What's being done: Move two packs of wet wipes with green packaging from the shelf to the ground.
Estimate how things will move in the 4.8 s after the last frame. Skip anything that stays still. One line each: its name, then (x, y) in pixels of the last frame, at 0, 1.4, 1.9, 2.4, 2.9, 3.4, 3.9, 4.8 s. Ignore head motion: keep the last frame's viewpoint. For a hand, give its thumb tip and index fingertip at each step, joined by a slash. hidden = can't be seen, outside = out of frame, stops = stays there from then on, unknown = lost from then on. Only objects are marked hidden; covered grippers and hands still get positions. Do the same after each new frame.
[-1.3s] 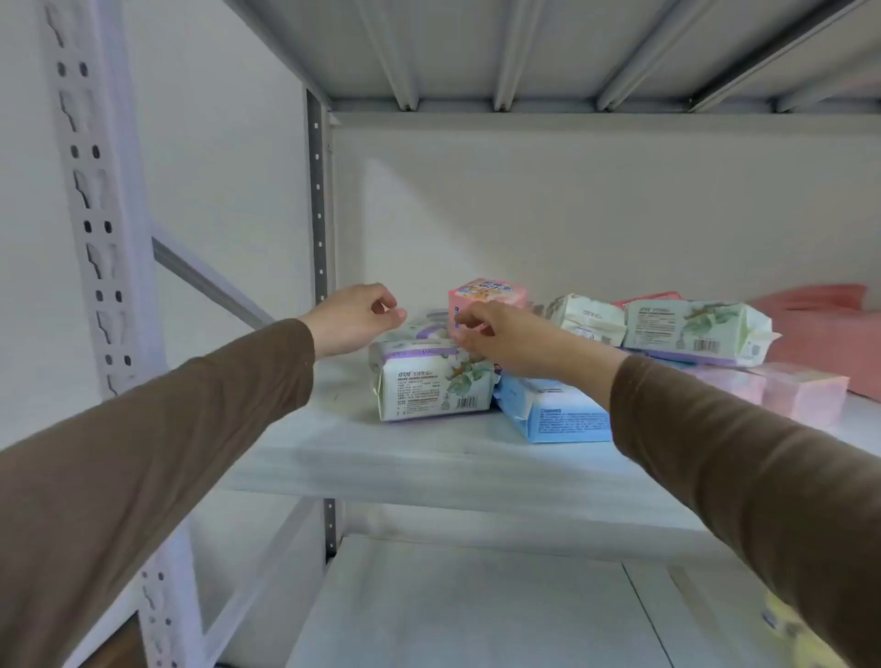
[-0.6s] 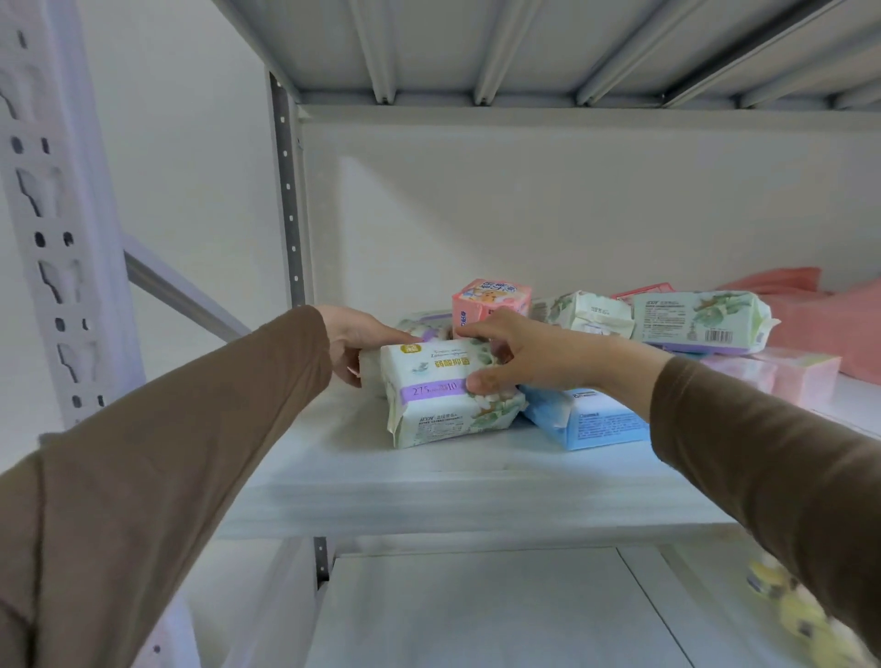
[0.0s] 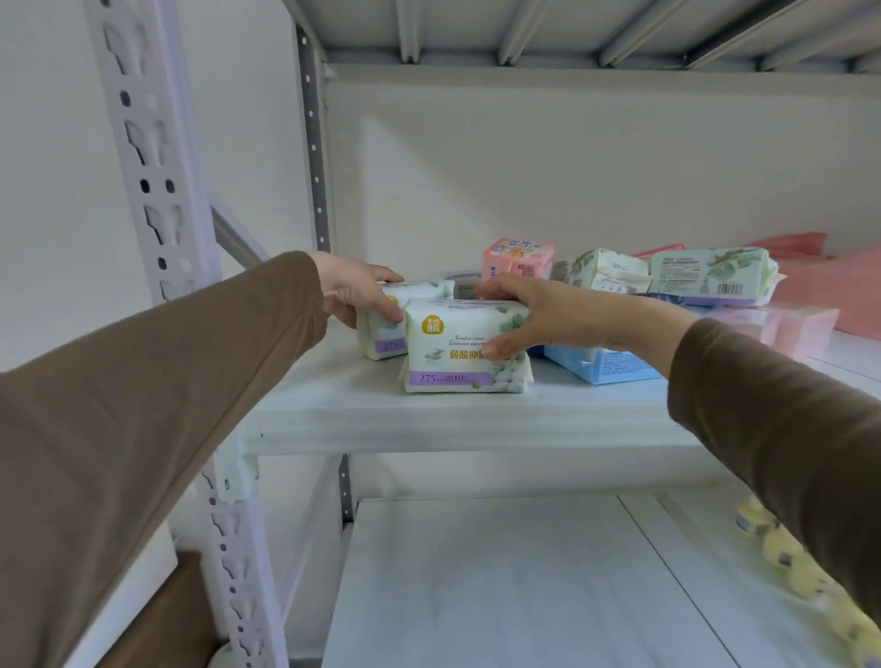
green wet wipes pack: (465, 347) outside outside outside outside outside outside outside
green wet wipes pack: (399, 314) outside outside outside outside outside outside outside
left hand: (401, 321)/(405, 285) outside outside outside outside outside outside outside
right hand: (485, 355)/(473, 298) outside outside outside outside outside outside outside

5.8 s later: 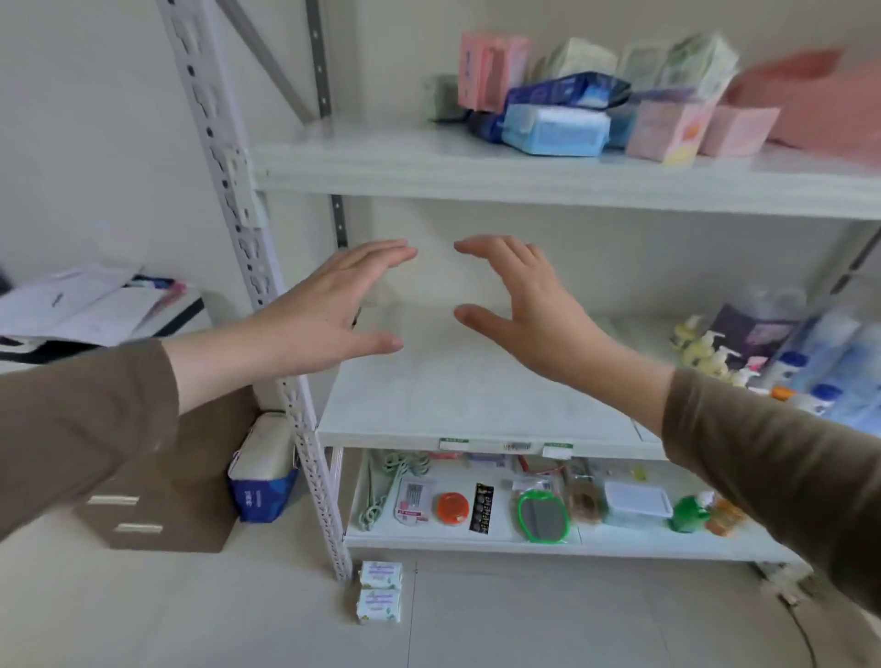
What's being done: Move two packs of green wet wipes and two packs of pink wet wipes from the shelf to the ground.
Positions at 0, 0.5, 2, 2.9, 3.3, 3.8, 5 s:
green wet wipes pack: (575, 61) (575, 61) (575, 61) (558, 49) (542, 2) outside (393, 456)
green wet wipes pack: (443, 96) (443, 96) (443, 96) (433, 50) outside outside (277, 461)
pink wipes pack with cartoon bear: (491, 72) (491, 72) (491, 72) (414, 100) (402, 109) (402, 109) hidden
left hand: (404, 340)/(415, 243) (440, 115)/(439, 15) (453, 55)/(428, 59) (402, 59)/(396, 78) (402, 39)/(381, 5) outside (261, 480)/(271, 415)
right hand: (460, 306)/(460, 248) (504, 57)/(503, 25) (556, 29)/(578, 66) (564, 54)/(562, 33) (552, 18)/outside outside (408, 467)/(422, 413)

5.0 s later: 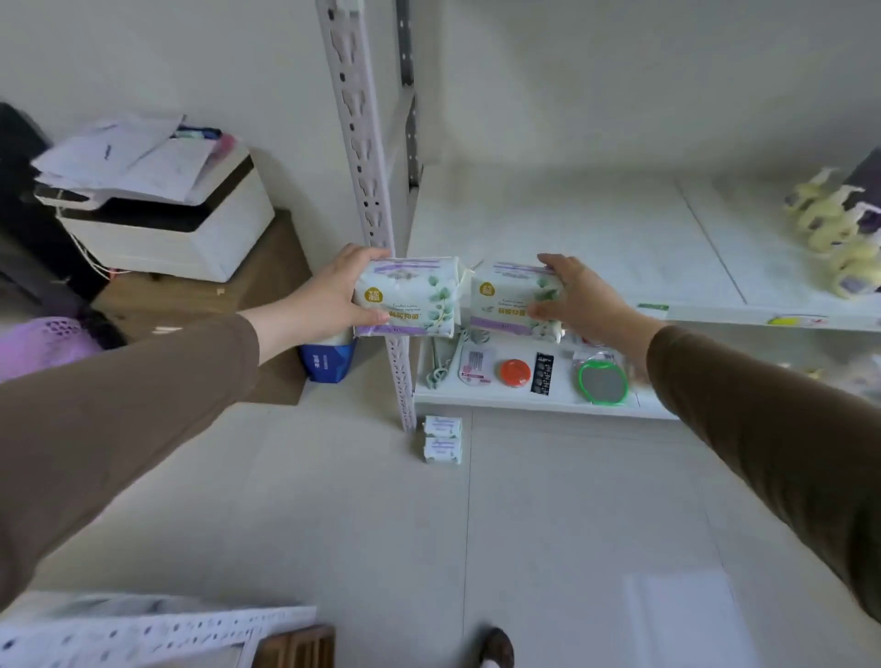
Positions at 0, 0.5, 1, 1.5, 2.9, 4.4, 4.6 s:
green wet wipes pack: (515, 300) (480, 422) (449, 464) (441, 478) (443, 456) hidden hidden
green wet wipes pack: (407, 296) (422, 445) (433, 494) (439, 505) (441, 474) hidden hidden
left hand: (386, 318)/(386, 255) (408, 459)/(413, 424) (420, 501)/(426, 477) (423, 513)/(432, 490) (438, 437)/(440, 404) outside outside
right hand: (529, 313)/(540, 260) (491, 439)/(495, 411) (459, 474)/(464, 450) (454, 487)/(453, 467) (481, 431)/(480, 408) outside outside

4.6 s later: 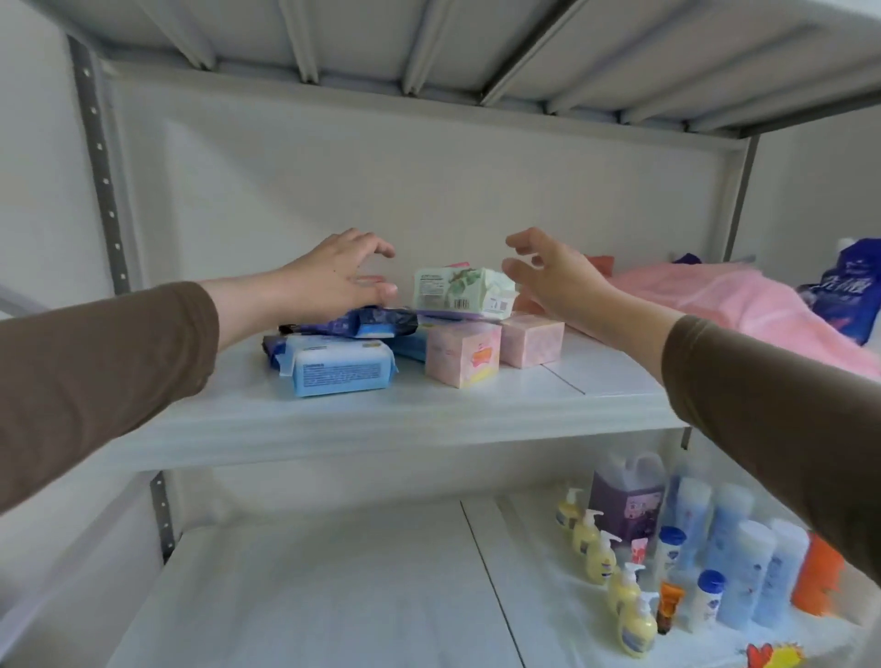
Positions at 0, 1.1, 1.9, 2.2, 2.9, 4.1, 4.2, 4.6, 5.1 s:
green wet wipes pack: (463, 292) (454, 274) (419, 258) (407, 258) (375, 255) (358, 250) (357, 248) (346, 247) (328, 227)
left hand: (398, 287)/(396, 253) (462, 280)/(459, 192) (425, 252)/(407, 231) (413, 244)/(393, 238) (363, 233)/(349, 245) (318, 265)/(329, 223) (309, 258)/(324, 225) (265, 244)/(302, 208) (336, 216)/(302, 157)
right hand: (506, 261)/(509, 243) (459, 209)/(460, 260) (436, 255)/(426, 248) (424, 261)/(414, 248) (390, 246)/(379, 242) (382, 214)/(367, 244) (376, 226)/(365, 243) (369, 238)/(360, 236) (347, 200)/(356, 176)

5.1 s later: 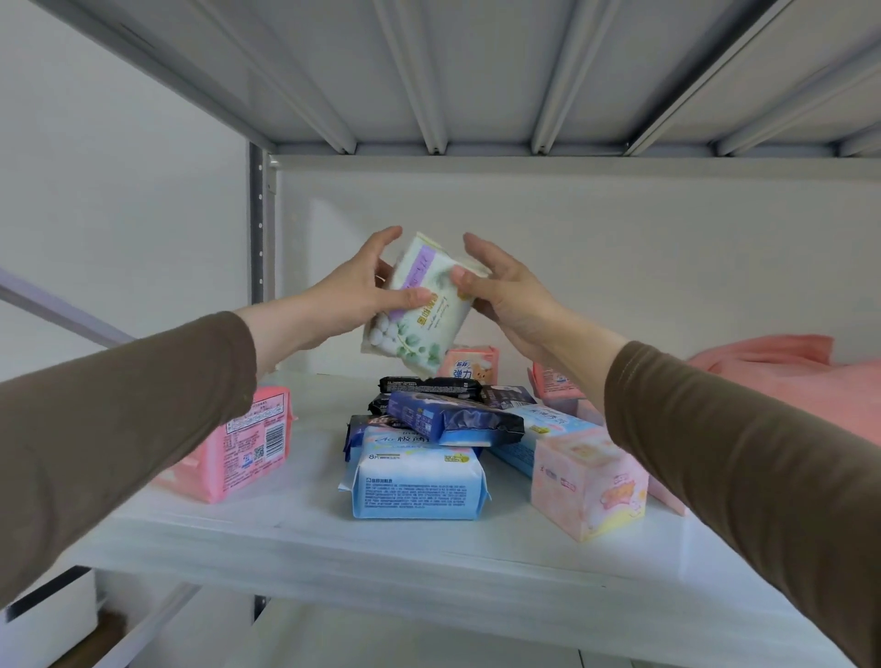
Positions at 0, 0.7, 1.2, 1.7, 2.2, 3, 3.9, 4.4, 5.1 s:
green wet wipes pack: (424, 303) (400, 305) (386, 300) (367, 301) (90, 541) outside outside outside outside
pink wipes pack with cartoon bear: (231, 443) (231, 443) (219, 423) (234, 427) (5, 614) outside outside outside outside
left hand: (432, 292)/(405, 228) (293, 368)/(285, 343) (216, 409)/(212, 402) (177, 478)/(219, 405) outside outside outside outside outside
right hand: (447, 273)/(463, 244) (419, 320)/(425, 310) (408, 319)/(415, 305) (388, 335)/(403, 308) (42, 642)/(149, 530) outside outside outside outside

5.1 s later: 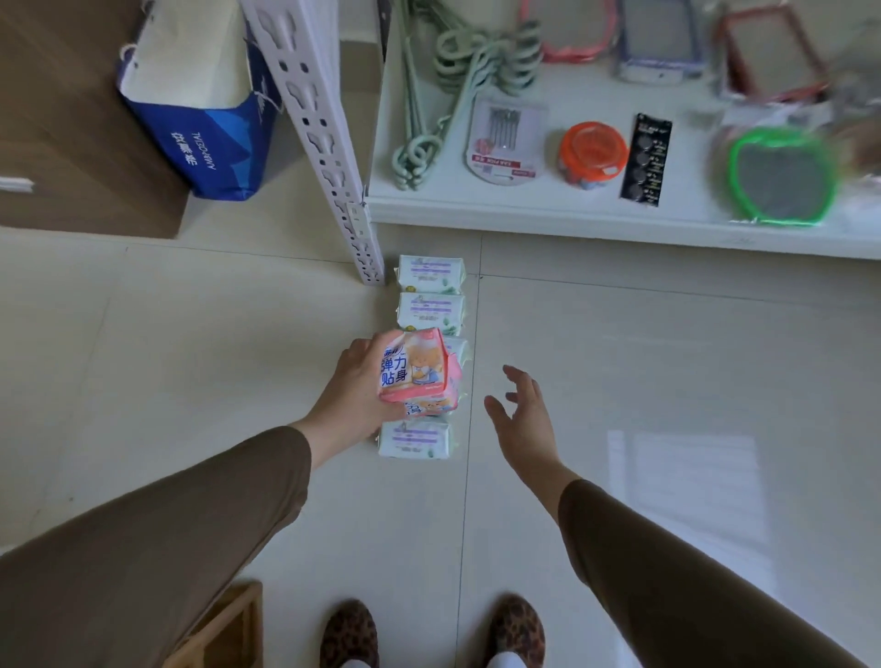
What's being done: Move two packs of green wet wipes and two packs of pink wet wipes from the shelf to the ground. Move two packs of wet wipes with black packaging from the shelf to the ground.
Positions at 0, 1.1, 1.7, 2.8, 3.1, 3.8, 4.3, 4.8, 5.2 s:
pink wipes pack with cartoon bear: (418, 370) (520, 278) (509, 274) (749, 194) (749, 194) hidden hidden hidden hidden
left hand: (406, 407)/(403, 334) (504, 300)/(504, 252) (497, 295)/(495, 250) (671, 126)/outside unknown
right hand: (492, 396)/(507, 368) (559, 312)/(562, 290) (544, 300)/(544, 276) outside unknown

